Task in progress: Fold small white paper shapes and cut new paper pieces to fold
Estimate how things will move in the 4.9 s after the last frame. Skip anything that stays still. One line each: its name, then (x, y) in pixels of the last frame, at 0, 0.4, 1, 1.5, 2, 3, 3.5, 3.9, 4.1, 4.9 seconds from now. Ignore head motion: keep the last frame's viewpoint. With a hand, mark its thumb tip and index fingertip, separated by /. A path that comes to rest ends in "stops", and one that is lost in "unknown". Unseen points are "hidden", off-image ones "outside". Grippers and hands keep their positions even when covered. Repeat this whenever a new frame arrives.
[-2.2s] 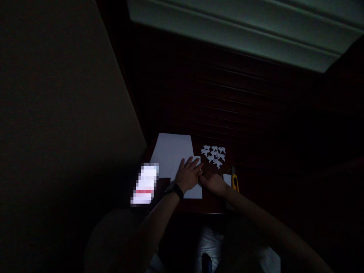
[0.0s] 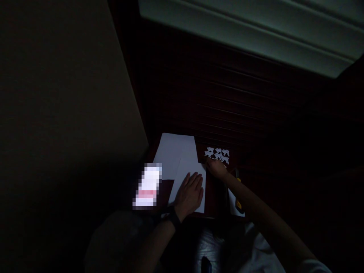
folded white paper sheet: (188, 186) (188, 186) (188, 186) (188, 186) (188, 186) (189, 189) (200, 212) (203, 226) (203, 219) (207, 217)
left hand: (204, 189)/(206, 178) (203, 189)/(205, 178) (202, 189)/(205, 178) (198, 190)/(202, 178) (198, 190)/(203, 177) (203, 223)/(207, 208) (199, 214)/(208, 207) (189, 193)/(194, 186) (185, 185)/(188, 181) (182, 185)/(183, 185)
right hand: (208, 164)/(208, 161) (210, 166)/(207, 165) (209, 166)/(208, 164) (207, 186)/(203, 183) (208, 202)/(205, 201) (221, 215)/(219, 217) (211, 219)/(213, 200) (228, 213)/(223, 213) (240, 210)/(235, 210) (232, 198)/(234, 205)

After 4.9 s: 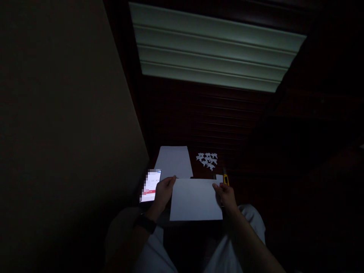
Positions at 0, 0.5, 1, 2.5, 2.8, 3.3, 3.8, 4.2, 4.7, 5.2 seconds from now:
folded white paper sheet: (196, 199) (201, 202) (204, 192) (190, 180) (181, 164) (196, 177) (193, 189) stops
yellow utility knife: (226, 180) (226, 180) (226, 180) (226, 180) (226, 180) (225, 179) (225, 177) (227, 178) (220, 176) (219, 176)
left hand: (175, 177)/(177, 180) (197, 189)/(200, 190) (191, 190)/(194, 192) (178, 174)/(179, 175) (170, 174)/(173, 167) (185, 194)/(194, 188) (187, 207)/(192, 197) (199, 195)/(198, 183) stops
right hand: (216, 186)/(219, 192) (209, 187)/(210, 193) (218, 180)/(216, 179) (228, 172)/(227, 172) (214, 187)/(213, 180) (215, 174)/(218, 170) (223, 175)/(229, 174) (226, 178)/(229, 177) (216, 178)/(216, 176) (215, 178)/(215, 178)

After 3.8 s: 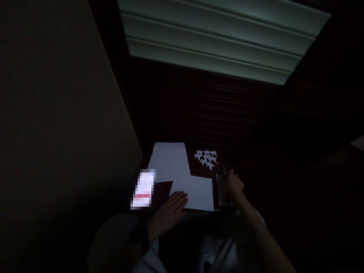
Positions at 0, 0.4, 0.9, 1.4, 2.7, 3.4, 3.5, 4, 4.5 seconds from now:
folded white paper sheet: (192, 192) (192, 192) (192, 191) (192, 192) (193, 190) (193, 189) (193, 189) (194, 187) (192, 179)
yellow utility knife: (226, 177) (230, 181) (223, 180) (221, 179) (226, 185) (230, 183) (229, 183) (229, 182) (233, 185)
left hand: (185, 212)/(191, 201) (198, 198)/(197, 185) (197, 198)/(195, 184) (197, 198)/(194, 184) (198, 179)/(199, 172) (199, 176)/(198, 176) (199, 176)/(199, 175) (199, 177)/(201, 171) (199, 179)/(198, 179)
right hand: (223, 175)/(229, 174) (227, 178)/(229, 177) (216, 179)/(216, 176) (215, 179)/(215, 179) (211, 183)/(216, 182) (212, 178)/(219, 178) (213, 177)/(219, 177) (214, 176)/(219, 176) (225, 172)/(223, 174)

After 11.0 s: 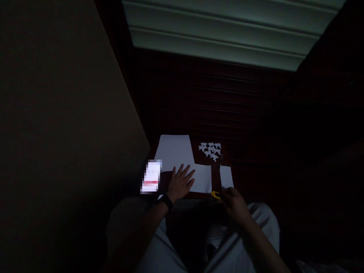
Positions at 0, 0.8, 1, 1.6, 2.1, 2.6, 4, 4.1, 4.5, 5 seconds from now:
yellow utility knife: (216, 196) (212, 194) (213, 194) (212, 194) (213, 197) (216, 199) (214, 172) (212, 171) (210, 168) (215, 173)
right hand: (222, 200)/(219, 192) (214, 196)/(212, 188) (214, 196)/(212, 188) (215, 196)/(212, 188) (218, 199)/(214, 192) (221, 205)/(217, 197) (213, 170)/(211, 174) (211, 169)/(209, 173) (212, 170)/(209, 170) (218, 175)/(215, 174)

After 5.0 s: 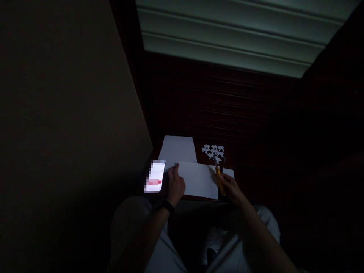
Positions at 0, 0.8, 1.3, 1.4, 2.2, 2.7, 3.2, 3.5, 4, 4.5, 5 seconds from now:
yellow utility knife: (219, 175) (219, 186) (217, 191) (214, 191) (212, 195) (210, 198) (209, 198) (209, 199) (209, 199) (210, 199) (206, 198)
left hand: (180, 177)/(179, 165) (175, 177)/(174, 169) (176, 177)/(177, 169) (177, 177)/(177, 169) (190, 181)/(193, 173) (190, 181)/(193, 173) (195, 182)/(196, 173) (196, 183)/(198, 173) unknown
right hand: (222, 177)/(218, 176) (221, 189)/(219, 183) (215, 190)/(214, 189) (214, 190)/(215, 189) (214, 197)/(213, 195) (214, 201)/(213, 197) (214, 202)/(213, 198) (213, 202)/(212, 198) (216, 202)/(213, 200) (217, 204)/(212, 197) (213, 201)/(209, 195)

